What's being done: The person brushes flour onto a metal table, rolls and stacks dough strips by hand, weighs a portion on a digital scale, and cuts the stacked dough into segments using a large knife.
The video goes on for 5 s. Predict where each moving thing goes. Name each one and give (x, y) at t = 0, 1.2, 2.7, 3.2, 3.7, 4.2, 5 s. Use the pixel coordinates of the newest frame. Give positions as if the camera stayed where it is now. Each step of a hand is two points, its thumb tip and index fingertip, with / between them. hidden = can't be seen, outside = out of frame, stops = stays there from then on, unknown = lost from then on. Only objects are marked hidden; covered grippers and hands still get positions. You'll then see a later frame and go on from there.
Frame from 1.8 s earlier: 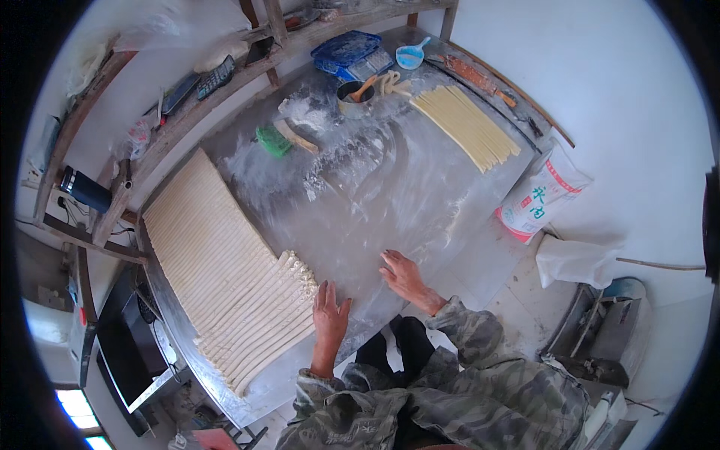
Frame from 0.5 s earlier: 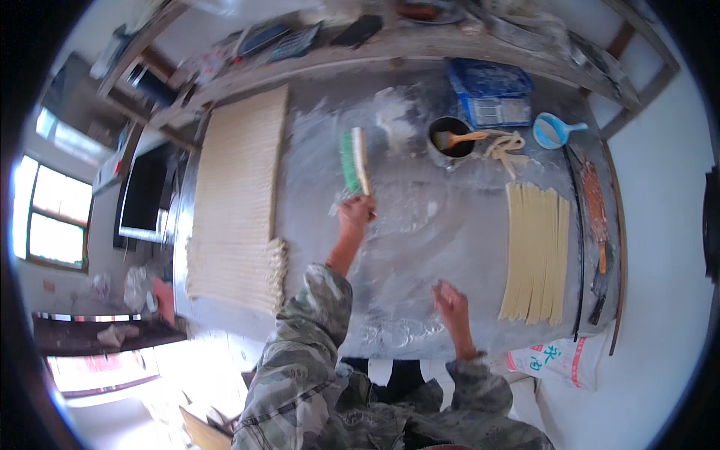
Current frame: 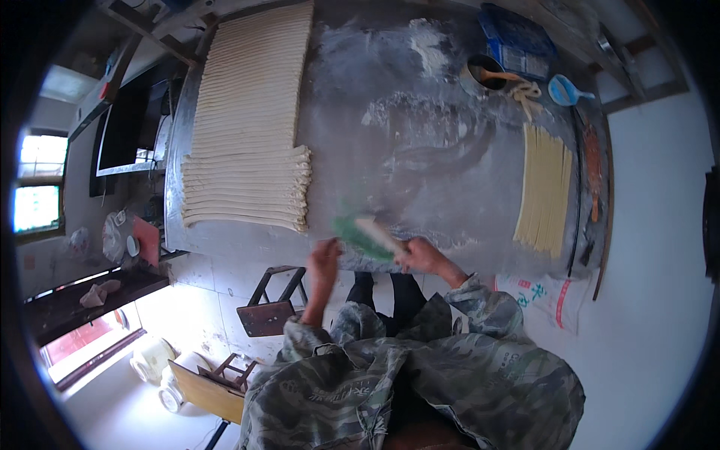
green-bristled hand brush: (369, 236) (436, 231) (432, 153) (467, 175) (564, 150) (599, 226) (597, 228)
long dough strip: (525, 183) (525, 183) (525, 183) (525, 183) (525, 183) (507, 180) (523, 185)
left hand: (335, 246)/(337, 241) (378, 282)/(375, 279) (361, 268)/(359, 265) (403, 241)/(400, 238) (483, 178)/(479, 176) (512, 148)/(503, 144) (529, 155)/(529, 156)
right hand: (396, 260)/(395, 258) (442, 228)/(440, 224) (447, 172)/(447, 173) (481, 190)/(482, 188) (557, 174)/(552, 175) (588, 241)/(585, 241) (555, 201)/(562, 196)

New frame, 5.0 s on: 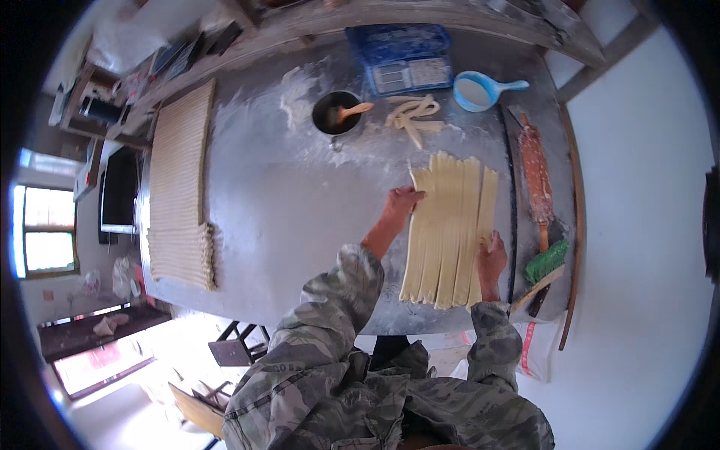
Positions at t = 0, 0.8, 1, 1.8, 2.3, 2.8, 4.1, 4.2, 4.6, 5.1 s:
dark wooden stool: (233, 349) (233, 349) (233, 349) (233, 349) (233, 349) (232, 353) (289, 348) (285, 348) (260, 343) (260, 343)
long dough strip: (416, 234) (313, 270) (310, 271) (308, 269) (297, 272) (297, 272) (297, 272) (297, 272) (299, 274) (289, 282)
left hand: (422, 195)/(423, 195) (272, 269)/(278, 264) (261, 278)/(265, 275) (236, 301)/(233, 296) (262, 338)/(262, 341) (269, 351)/(266, 352) (316, 351)/(314, 351) (305, 351)/(303, 350) (272, 292)/(263, 277) (260, 293)/(254, 279)
right hand: (482, 242)/(494, 233) (351, 271)/(354, 268) (356, 255)/(362, 244) (320, 280)/(324, 267) (278, 315)/(274, 305) (283, 306)/(280, 299) (288, 314)/(282, 306) (289, 313)/(283, 304) (331, 287)/(324, 262) (323, 294)/(310, 280)

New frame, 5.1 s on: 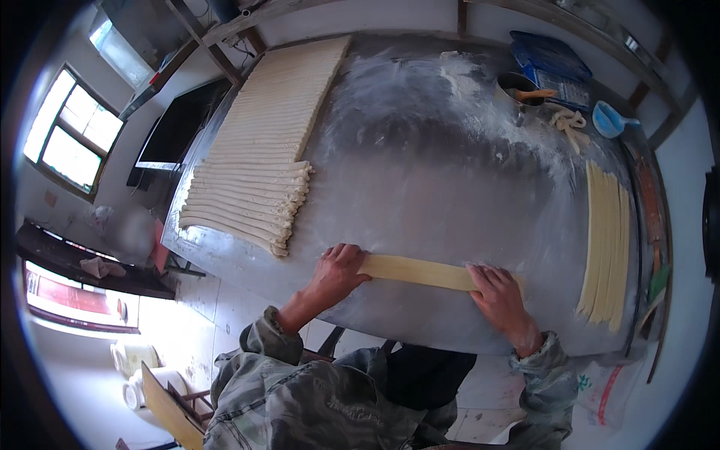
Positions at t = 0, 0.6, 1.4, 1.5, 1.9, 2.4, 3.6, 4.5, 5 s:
long dough strip: (422, 272) (409, 276) (396, 276) (396, 275) (402, 280) (399, 282) (392, 289) (379, 289) (370, 290)
left hand: (366, 281)/(367, 256) (398, 297)/(403, 274) (456, 294)/(461, 283) (459, 291)/(463, 282) (460, 305)/(462, 293) (438, 305)/(443, 299) (377, 301)/(386, 289) (318, 293)/(324, 282) (291, 293)/(294, 278)
right hand: (475, 293)/(471, 267) (499, 299)/(516, 282) (478, 303)/(480, 279) (478, 304)/(479, 283) (476, 313)/(479, 299) (458, 322)/(464, 301) (408, 312)/(416, 290) (341, 306)/(344, 283) (318, 305)/(320, 281)

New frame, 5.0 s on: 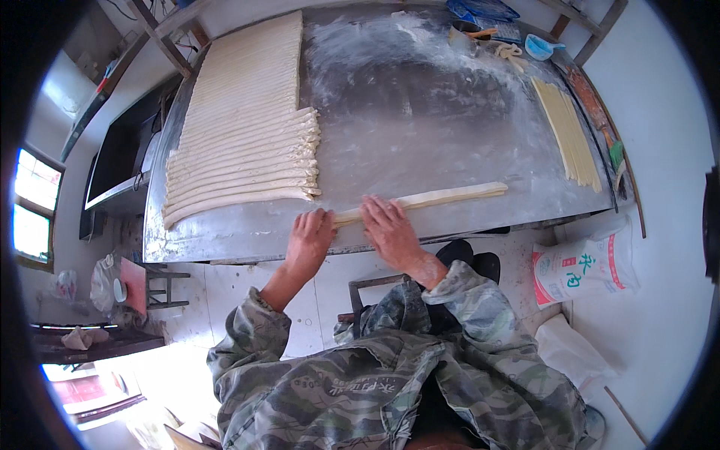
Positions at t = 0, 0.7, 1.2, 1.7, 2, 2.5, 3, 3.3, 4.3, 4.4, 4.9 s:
long dough strip: (407, 202) (400, 201) (418, 175) (418, 179) (413, 181) (420, 178) (430, 173) (421, 148) (451, 124) (433, 118) (433, 118)
long dough strip: (552, 127) (552, 127) (552, 127) (552, 127) (552, 127) (552, 127) (552, 127) (552, 127) (552, 127) (552, 127) (528, 137)
left hand: (331, 235)/(332, 215) (334, 227)/(332, 218) (348, 199)/(347, 187) (346, 193)/(346, 184) (346, 193)/(346, 185) (351, 193)/(347, 187) (382, 177)/(376, 171) (365, 143)/(358, 139) (463, 106)/(457, 98) (490, 96)/(485, 89) (520, 83)/(512, 72)
right hand: (362, 236)/(360, 209) (471, 201)/(469, 186) (490, 191)/(490, 176) (499, 184)/(498, 167) (446, 179)/(441, 155) (385, 189)/(375, 172) (458, 176)/(454, 157) (499, 149)/(498, 132) (516, 136)/(514, 121) (524, 147)/(522, 133) (539, 192)/(543, 175)

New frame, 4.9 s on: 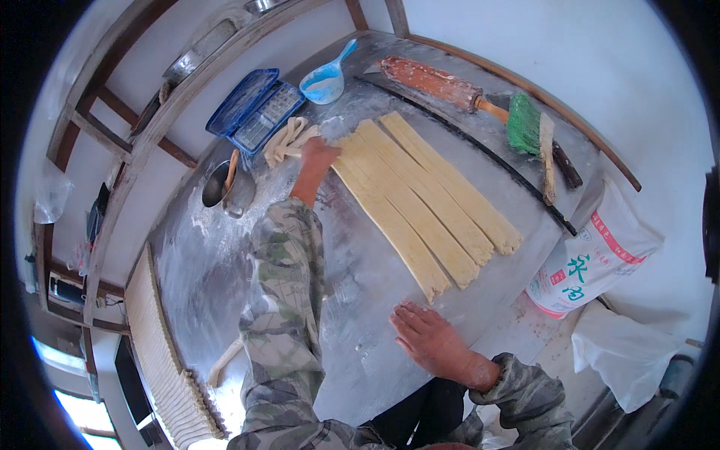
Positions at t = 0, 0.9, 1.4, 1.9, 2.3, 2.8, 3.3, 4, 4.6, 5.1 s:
long dough strip: (388, 219) (313, 327) (286, 373) (290, 370) (292, 370) (294, 370) (292, 375) (287, 381) stops
left hand: (338, 153)/(324, 145) (231, 332)/(234, 322) (260, 387)/(246, 373) (331, 368)/(321, 353) (344, 348)/(343, 337) (343, 355)/(337, 347) (340, 370)/(335, 365) (321, 381)/(314, 378) (304, 392)/(300, 386) (289, 399)/(285, 393)
right hand: (401, 342)/(394, 318) (418, 308)/(426, 276) (354, 330)/(357, 308) (359, 336)/(365, 315) (367, 353)/(354, 331) (362, 347)/(358, 343) (367, 366)/(356, 352) (350, 373)/(342, 355) (328, 384)/(315, 368) (323, 384)/(311, 368)

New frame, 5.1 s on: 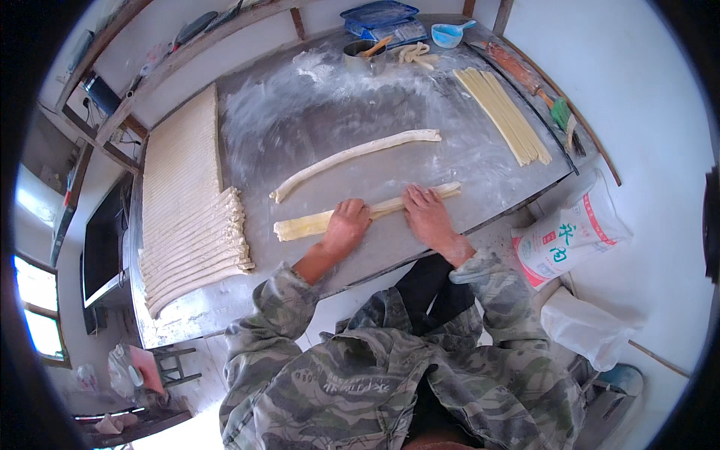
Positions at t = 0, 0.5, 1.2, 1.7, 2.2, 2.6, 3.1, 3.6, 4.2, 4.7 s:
long dough strip: (370, 210) (365, 212) (362, 215) (361, 215) (361, 216) (353, 217) (365, 186) (363, 188) (357, 163) (356, 165)
left hand: (368, 222)/(369, 213) (352, 230)/(351, 220) (313, 243)/(312, 228) (295, 257)/(293, 241) (287, 266)/(286, 250) (293, 248)/(289, 233) (331, 203)/(326, 194) (307, 207)/(300, 198) (297, 193)/(290, 188) (364, 150)/(361, 147)
right hand: (405, 215)/(401, 196) (373, 229)/(367, 207) (339, 244)/(333, 220) (325, 251)/(317, 227) (308, 264)/(299, 243) (419, 201)/(416, 190) (386, 193)/(389, 186) (426, 174)/(428, 168) (428, 151)/(427, 135) (413, 142)/(413, 131)

